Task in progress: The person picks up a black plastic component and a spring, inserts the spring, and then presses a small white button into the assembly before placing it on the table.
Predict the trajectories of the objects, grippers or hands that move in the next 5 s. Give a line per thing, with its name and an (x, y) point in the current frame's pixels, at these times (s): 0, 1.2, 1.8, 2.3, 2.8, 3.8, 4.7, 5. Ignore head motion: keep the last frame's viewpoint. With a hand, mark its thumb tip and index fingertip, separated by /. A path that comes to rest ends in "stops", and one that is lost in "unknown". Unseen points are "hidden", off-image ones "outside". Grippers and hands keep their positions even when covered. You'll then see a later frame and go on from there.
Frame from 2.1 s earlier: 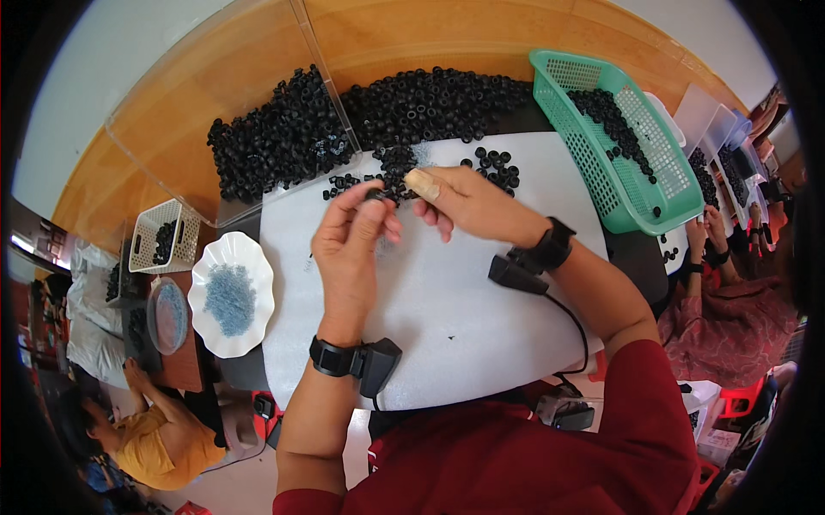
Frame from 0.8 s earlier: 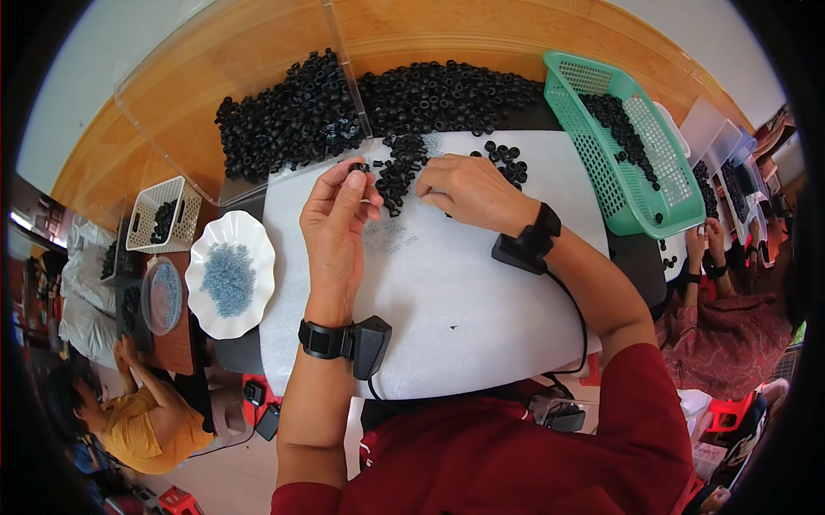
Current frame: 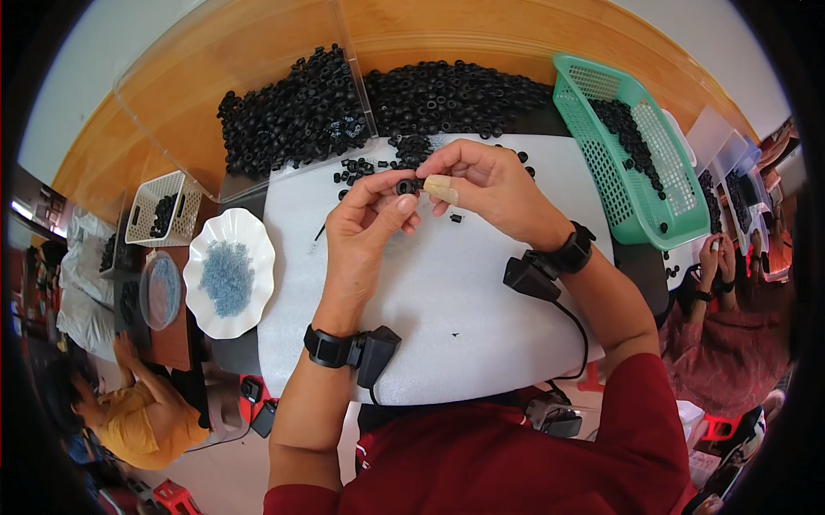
black plastic ring housing: (406, 188) (413, 189) (414, 193) (417, 197) (433, 214) (422, 212) hidden hidden
left hand: (410, 199)/(410, 175) (413, 201)/(420, 176) (419, 205)/(416, 177) (416, 209)/(423, 183) (438, 233)/(439, 201) (427, 220)/(433, 186) (343, 173)/(345, 153) (323, 176)/(329, 159)
right hand: (434, 187)/(423, 177) (436, 190)/(426, 180) (442, 189)/(431, 178) (436, 198)/(430, 191) (448, 200)/(415, 213) (438, 193)/(417, 202) (474, 189)/(471, 186) (478, 189)/(476, 188)

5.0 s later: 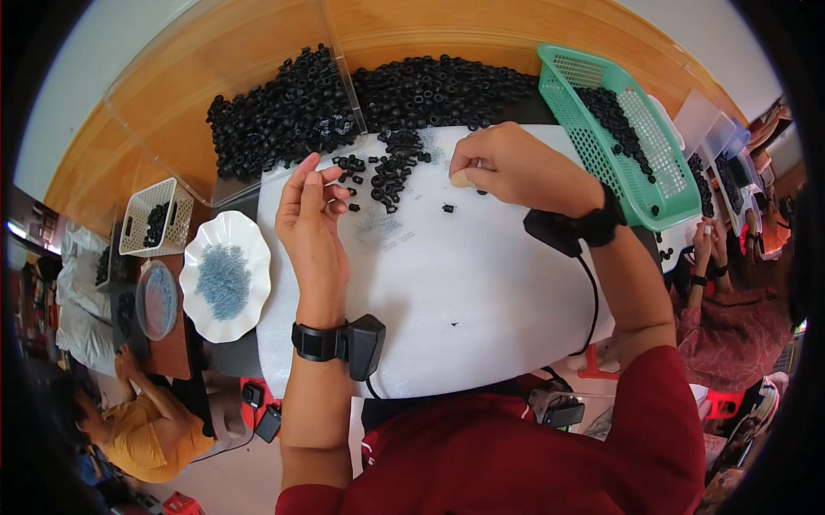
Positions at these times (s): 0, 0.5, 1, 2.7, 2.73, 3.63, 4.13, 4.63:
black plastic ring housing: hidden hidden (377, 203) (278, 158) (273, 159) (352, 163) (398, 180) (409, 195)
right hand: (468, 178)/(466, 178) (406, 177)/(399, 177) (392, 193)/(387, 189) (401, 209)/(394, 205) (405, 211)/(398, 207) (408, 265)/(397, 259) (423, 180)/(416, 177) (411, 181)/(418, 181)

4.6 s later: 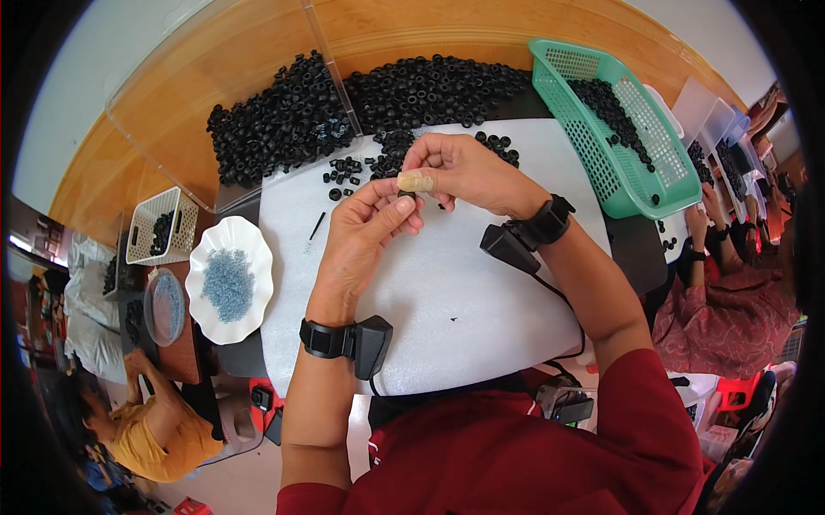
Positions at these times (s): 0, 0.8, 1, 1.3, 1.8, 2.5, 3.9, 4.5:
black plastic ring housing: (406, 194) (377, 182) (373, 176) (376, 177) (377, 177) (394, 182) (412, 191) (416, 199)
small black plastic insert: hidden hidden hidden hidden hidden (410, 160) (416, 187) hidden
left hand: (408, 201)/(412, 185) (379, 185)/(381, 177) (370, 181)/(377, 171) (373, 181)/(379, 170) (375, 182)/(382, 174) (391, 190)/(394, 175) (411, 198)/(411, 187) (416, 205)/(416, 196)
right hand: (405, 180)/(413, 180) (415, 191)/(388, 175) (417, 184)/(386, 167) (418, 186)/(382, 169) (449, 199)/(445, 195) (422, 163)/(402, 159) (429, 184)/(422, 181) (430, 194)/(423, 190)

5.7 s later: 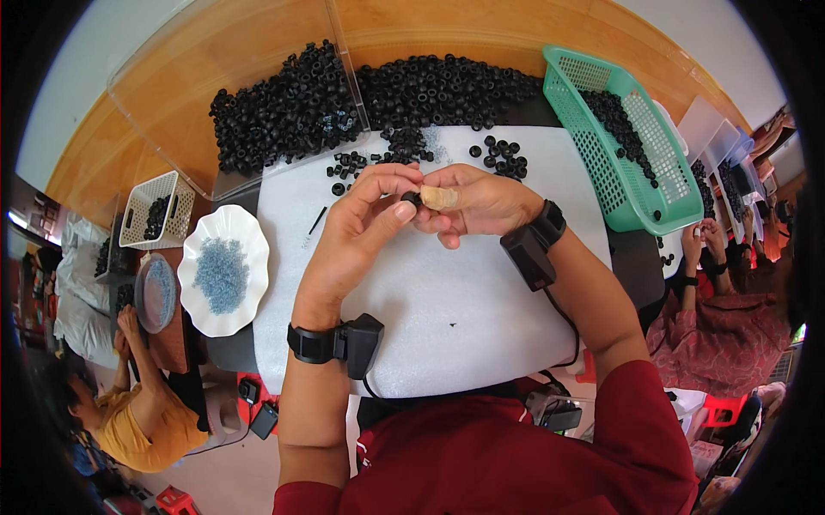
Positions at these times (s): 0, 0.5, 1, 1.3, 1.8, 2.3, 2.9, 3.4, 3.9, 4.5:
black plastic ring housing: (411, 200) (414, 190) (409, 192) (416, 182) hidden hidden hidden hidden hidden hidden
black plastic ring housing: (476, 151) (476, 151) (476, 151) (476, 151) (476, 151) (468, 147) (417, 185) (379, 172) (341, 161) (364, 166)
left hand: (415, 211)/(420, 196) (423, 206)/(424, 180) (411, 201)/(417, 173) (415, 199)/(413, 161) (321, 164)/(313, 141) (358, 169)/(361, 151) (413, 198)/(416, 172) (383, 179)/(373, 168) (349, 165)/(343, 154) (364, 171)/(363, 160)
right hand: (430, 191)/(418, 214) (442, 177)/(414, 206) (424, 178)/(400, 193) (441, 159)/(419, 181) (532, 88)/(515, 88) (472, 154)/(469, 144) (437, 172)/(415, 185) (465, 154)/(468, 151) (462, 163)/(463, 156) (434, 181)/(424, 178)

